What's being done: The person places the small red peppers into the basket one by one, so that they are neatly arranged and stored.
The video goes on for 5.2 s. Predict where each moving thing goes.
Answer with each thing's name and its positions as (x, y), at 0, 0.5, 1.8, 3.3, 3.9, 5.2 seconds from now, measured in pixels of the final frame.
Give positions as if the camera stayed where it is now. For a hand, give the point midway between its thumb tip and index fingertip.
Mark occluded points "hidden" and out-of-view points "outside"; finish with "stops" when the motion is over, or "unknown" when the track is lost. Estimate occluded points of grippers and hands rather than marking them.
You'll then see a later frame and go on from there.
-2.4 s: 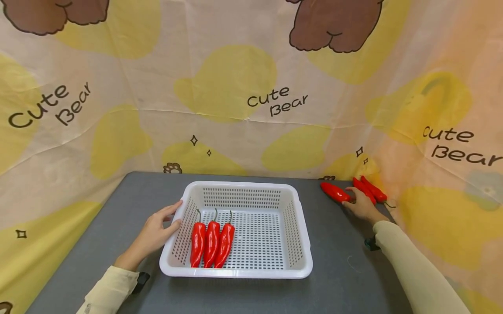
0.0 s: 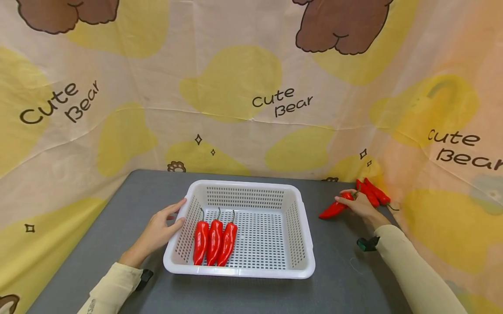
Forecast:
small red pepper: (336, 207) (333, 194) (323, 182) (253, 198) (249, 230) (248, 240)
right hand: (336, 195) (340, 187) (324, 168) (251, 188) (242, 217) (245, 227)

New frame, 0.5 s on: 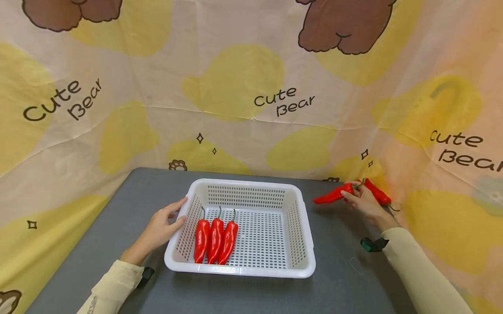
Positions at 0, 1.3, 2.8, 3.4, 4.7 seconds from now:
small red pepper: (334, 194) (324, 182) (254, 198) (249, 229) (249, 239)
right hand: (341, 188) (325, 168) (252, 187) (242, 216) (245, 226)

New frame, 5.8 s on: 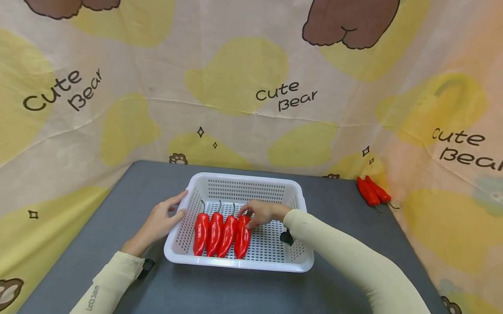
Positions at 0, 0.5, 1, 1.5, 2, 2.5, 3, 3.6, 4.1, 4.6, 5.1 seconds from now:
right hand: (239, 224) (239, 225) (239, 224) (242, 213) (257, 189) (281, 174) (309, 175) (342, 177) (359, 182) (369, 191) (366, 196)

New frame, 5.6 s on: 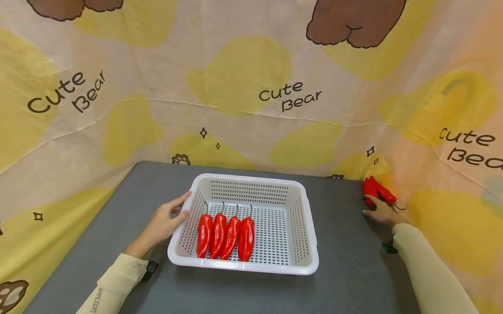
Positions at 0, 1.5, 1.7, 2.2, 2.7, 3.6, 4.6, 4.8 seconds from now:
small red pepper: (370, 192) (354, 190) (352, 190) (359, 191) (354, 198) (337, 203) (303, 210) (298, 210)
right hand: (363, 205) (356, 183) (366, 178) (372, 174) (353, 177) (325, 179) (296, 186) (292, 187)

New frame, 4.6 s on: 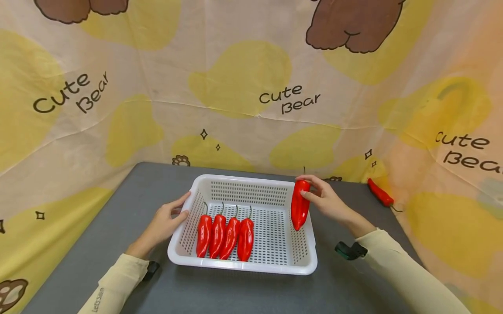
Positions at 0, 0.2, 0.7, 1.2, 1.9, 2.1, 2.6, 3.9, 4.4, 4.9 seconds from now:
small red pepper: (300, 204) (297, 205) (284, 207) (275, 210) (269, 211) (265, 212) (262, 223) (260, 238) stops
right hand: (295, 187) (291, 188) (280, 190) (271, 193) (264, 196) (260, 197) (255, 208) (255, 224) (257, 226) (261, 211)

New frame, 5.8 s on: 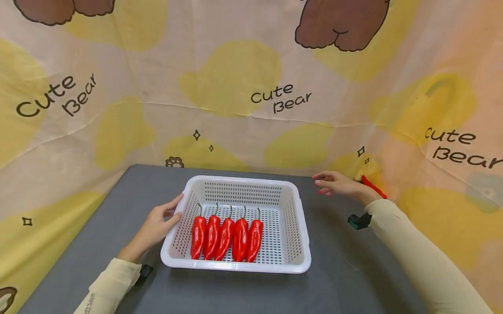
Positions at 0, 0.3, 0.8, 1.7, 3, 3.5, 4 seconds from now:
small red pepper: (374, 187) (374, 187) (373, 187) (373, 188) (362, 193) (359, 192) (357, 194)
right hand: (311, 181) (326, 182) (350, 181) (373, 195) (360, 204) (360, 198) (364, 192)

